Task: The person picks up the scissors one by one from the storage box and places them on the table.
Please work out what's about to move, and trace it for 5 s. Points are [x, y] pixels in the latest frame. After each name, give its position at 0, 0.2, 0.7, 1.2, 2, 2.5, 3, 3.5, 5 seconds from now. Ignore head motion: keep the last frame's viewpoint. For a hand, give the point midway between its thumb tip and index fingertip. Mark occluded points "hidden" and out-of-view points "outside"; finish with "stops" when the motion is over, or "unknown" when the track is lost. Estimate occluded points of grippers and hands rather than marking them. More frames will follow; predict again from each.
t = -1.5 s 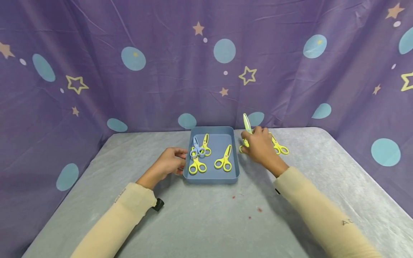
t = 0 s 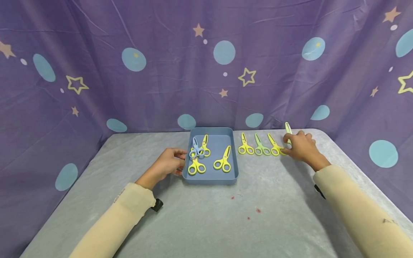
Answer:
light green scissors: [290, 134] [291, 135] [292, 138] [291, 143] [291, 145] stops
right hand: [279, 146] [281, 148] [282, 150] [284, 152] [283, 153] [282, 150] [268, 146] [250, 148] [206, 160]

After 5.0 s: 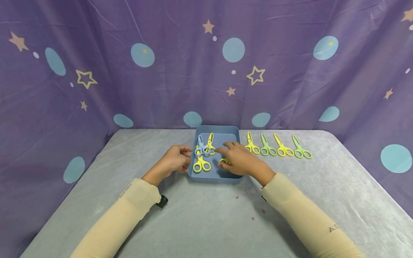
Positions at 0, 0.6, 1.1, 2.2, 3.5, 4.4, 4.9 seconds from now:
yellow scissors with blue trim: [201, 161] [201, 161] [200, 161] [201, 162] [205, 159] [209, 151] [213, 147]
right hand: [211, 158] [200, 161] [194, 164] [194, 170] [200, 170] [207, 168] [211, 165]

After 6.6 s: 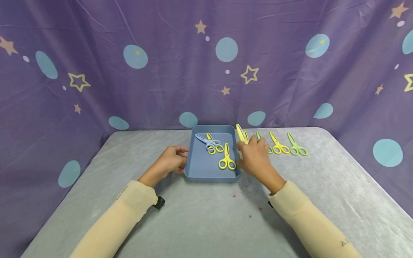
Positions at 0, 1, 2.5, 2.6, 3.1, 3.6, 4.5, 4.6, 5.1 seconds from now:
yellow scissors with blue trim: [243, 138] [249, 152] [250, 161] [250, 163] [250, 173] stops
right hand: [236, 156] [243, 170] [240, 175] [240, 173] [236, 154] [222, 143] [205, 145] [204, 146] [201, 151]

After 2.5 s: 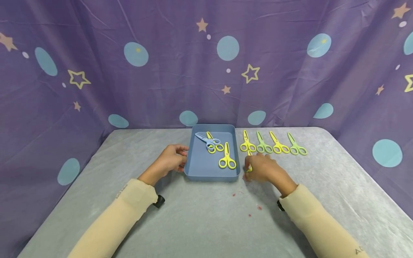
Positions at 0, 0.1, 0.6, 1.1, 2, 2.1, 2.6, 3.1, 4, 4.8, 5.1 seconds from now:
yellow scissors with blue trim: [250, 161] [250, 162] [253, 170] stops
right hand: [240, 175] [240, 172] [236, 153] [222, 142] [205, 144] [204, 145] [201, 150] [203, 154] [203, 155] [204, 154] [207, 155]

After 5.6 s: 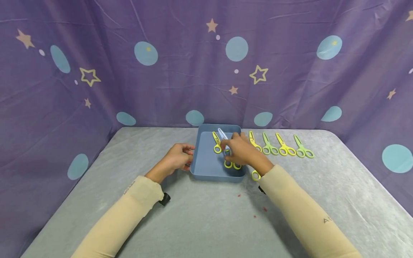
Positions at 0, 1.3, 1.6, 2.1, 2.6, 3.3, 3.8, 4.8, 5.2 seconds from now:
light blue scissors: [225, 138] [254, 140] [261, 141] [270, 144] [276, 149] [278, 157] [278, 162] [280, 168] [282, 165]
right hand: [218, 155] [244, 158] [252, 160] [258, 162] [264, 166] [268, 174] [269, 178] [265, 174] [257, 162]

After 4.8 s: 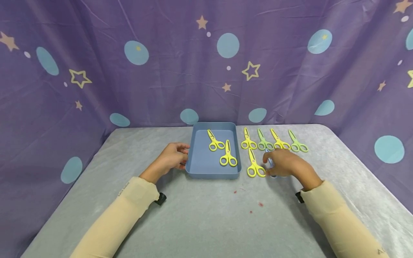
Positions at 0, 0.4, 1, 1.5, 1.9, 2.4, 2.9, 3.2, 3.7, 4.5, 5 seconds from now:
right hand: [260, 170] [251, 159] [235, 142] [223, 140] [213, 143] [207, 147] [203, 152] stops

